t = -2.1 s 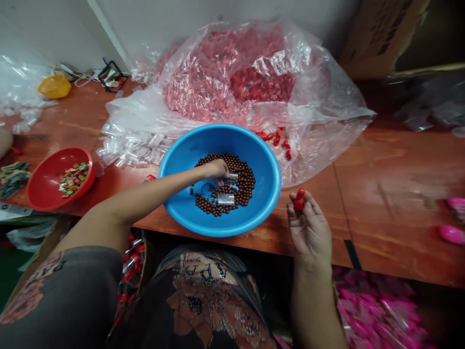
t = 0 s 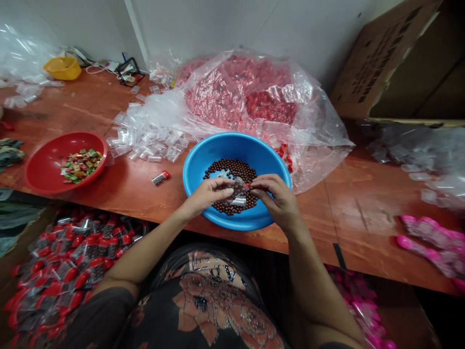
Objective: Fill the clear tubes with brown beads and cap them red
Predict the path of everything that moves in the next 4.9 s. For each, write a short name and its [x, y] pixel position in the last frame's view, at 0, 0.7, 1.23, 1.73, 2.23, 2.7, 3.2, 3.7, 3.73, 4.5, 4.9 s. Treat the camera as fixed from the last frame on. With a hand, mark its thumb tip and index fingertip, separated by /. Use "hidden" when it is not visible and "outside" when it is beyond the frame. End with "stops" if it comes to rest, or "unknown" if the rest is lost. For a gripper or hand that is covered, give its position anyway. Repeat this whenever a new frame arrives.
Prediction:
clear plastic tube: [238, 188] [239, 191] [242, 197] [229, 209] [229, 208] [162, 168] [166, 180] stops
clear plastic tube: [239, 202] [239, 202] [239, 202] [239, 202] [239, 202] [239, 202] [239, 202] [242, 199] [243, 199] [247, 195] [262, 188]
red plastic cap: [247, 186] [243, 182] [240, 184] [232, 197] [231, 197] [166, 162] [171, 176] stops
left hand: [235, 192]/[238, 184] [242, 199]/[243, 190] [238, 193]/[239, 193] [233, 173]/[247, 190] [233, 182]/[239, 180] [173, 164]/[175, 166] [237, 185]/[232, 186] [224, 192]/[228, 185] [219, 190]/[224, 183] [252, 200]/[254, 196] [260, 194]/[265, 187]
right hand: [253, 190]/[248, 187] [249, 195]/[248, 176] [234, 207]/[246, 183] [229, 216]/[241, 194] [224, 218]/[227, 192] [278, 172]/[296, 153] [283, 155]/[281, 149] [288, 156]/[289, 155] [289, 157]/[291, 156] [318, 198]/[310, 192] [310, 199]/[312, 189]

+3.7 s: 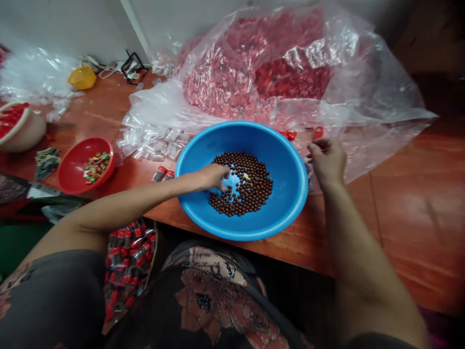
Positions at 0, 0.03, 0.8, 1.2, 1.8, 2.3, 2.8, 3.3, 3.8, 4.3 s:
clear plastic tube: [243, 199] [244, 198] [252, 194] [266, 189] [231, 203] [226, 207] [225, 205] [221, 205] [220, 208] [222, 219]
red plastic cap: hidden hidden [329, 199] [332, 200] [253, 194] [242, 188] [236, 197] [232, 202] [230, 201] [224, 206]
left hand: [223, 192]/[228, 183] [218, 189]/[223, 181] [256, 200]/[260, 196] [260, 196]/[269, 188] [225, 210]/[233, 196] [221, 214]/[230, 199] [221, 210]/[229, 196] [223, 213]/[229, 199] [223, 216]/[229, 201] [221, 190]/[239, 192]
right hand: [309, 144]/[311, 143] [310, 146]/[313, 144] [343, 205]/[333, 195] [326, 208]/[332, 193] [238, 208]/[248, 174] [246, 195]/[243, 178] [238, 205]/[236, 190] [238, 212]/[232, 196] [228, 218]/[227, 200] [218, 224]/[219, 199]

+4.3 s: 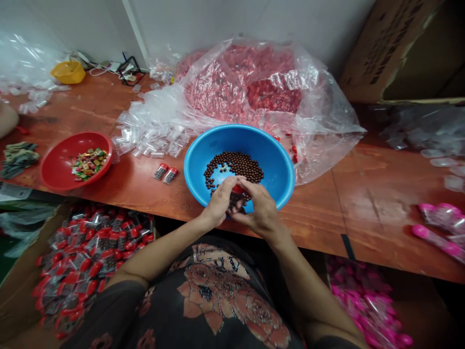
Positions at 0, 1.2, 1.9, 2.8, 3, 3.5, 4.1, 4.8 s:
left hand: [235, 175]/[247, 179] [242, 182]/[251, 190] [172, 184]/[168, 176] [158, 165]/[154, 156] [184, 158]/[179, 144] [188, 160]/[190, 157] [185, 162]/[186, 155] [178, 162]/[177, 154]
right hand: [231, 207]/[239, 179] [225, 215]/[235, 188] [246, 198]/[259, 176] [250, 198]/[255, 181] [251, 198]/[253, 183] [250, 198]/[246, 188] [239, 194]/[240, 178] [174, 173]/[183, 159]

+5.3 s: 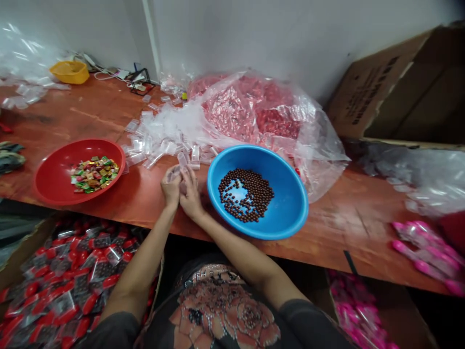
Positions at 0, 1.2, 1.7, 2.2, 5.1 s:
handful of clear tubes: [180, 167] [267, 175] [266, 184] [250, 179] [250, 179]
blue plastic basin: [257, 192] [257, 192] [273, 197] [259, 190] [259, 190]
left hand: [181, 170]/[180, 166] [289, 160]/[284, 165] [287, 199]/[276, 184] [257, 183]/[255, 178] [279, 206]/[281, 197]
right hand: [181, 188]/[180, 168] [266, 178]/[270, 163] [267, 200]/[269, 186] [270, 179]/[277, 162] [305, 177]/[307, 171]

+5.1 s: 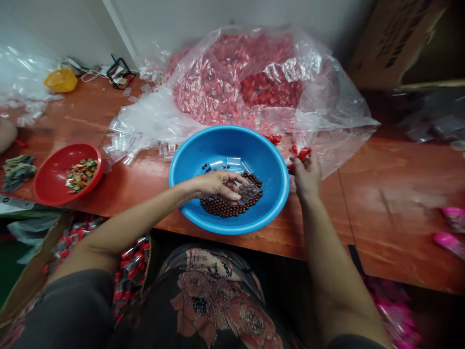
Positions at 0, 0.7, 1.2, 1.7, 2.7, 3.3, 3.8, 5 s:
clear plastic tube: [240, 189] [230, 190] [225, 193] [228, 191] [221, 195] [222, 198] [223, 202] [210, 200]
red plastic cap: [301, 157] [267, 174] [237, 184] [251, 192] [227, 187] [232, 191] [232, 197] [213, 187]
left hand: [238, 199]/[245, 187] [223, 190]/[230, 184] [224, 201]/[232, 189] [225, 204]/[234, 193] [219, 201]/[229, 191] [219, 206]/[230, 196] [218, 207]/[229, 199] [203, 176]/[221, 174]
right hand: [292, 156]/[297, 148] [259, 174]/[268, 165] [238, 184]/[242, 186] [250, 184]/[249, 170] [242, 201]/[228, 191] [229, 208]/[225, 190] [236, 206]/[226, 194] [220, 208]/[220, 180]

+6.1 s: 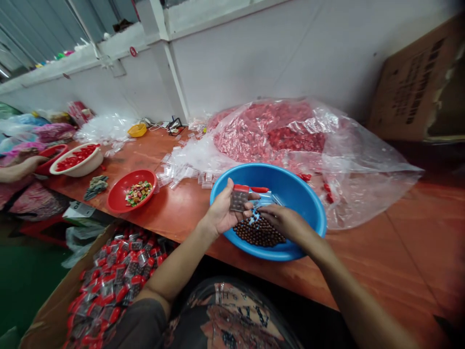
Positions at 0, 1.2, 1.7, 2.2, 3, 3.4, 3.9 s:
clear plastic tube: [238, 202] hidden [194, 202] stops
red plastic cap: [242, 189] hidden [198, 198] stops
clear plastic tube: hidden hidden hidden hidden [264, 223] [276, 230] [286, 224]
red plastic cap: hidden hidden hidden [325, 199] [351, 227] [353, 232] [351, 230]
left hand: [230, 180]/[258, 187] [206, 182]/[210, 184] [246, 190]/[247, 187] [251, 206]/[257, 201] [262, 225]/[268, 223] [274, 233]/[282, 230] [284, 231]/[287, 223]
right hand: [262, 210]/[255, 209] [308, 206]/[325, 183] [317, 195]/[312, 193] [317, 200]/[315, 193] [349, 229]/[352, 227] [353, 234]/[366, 221] [346, 232]/[366, 215]

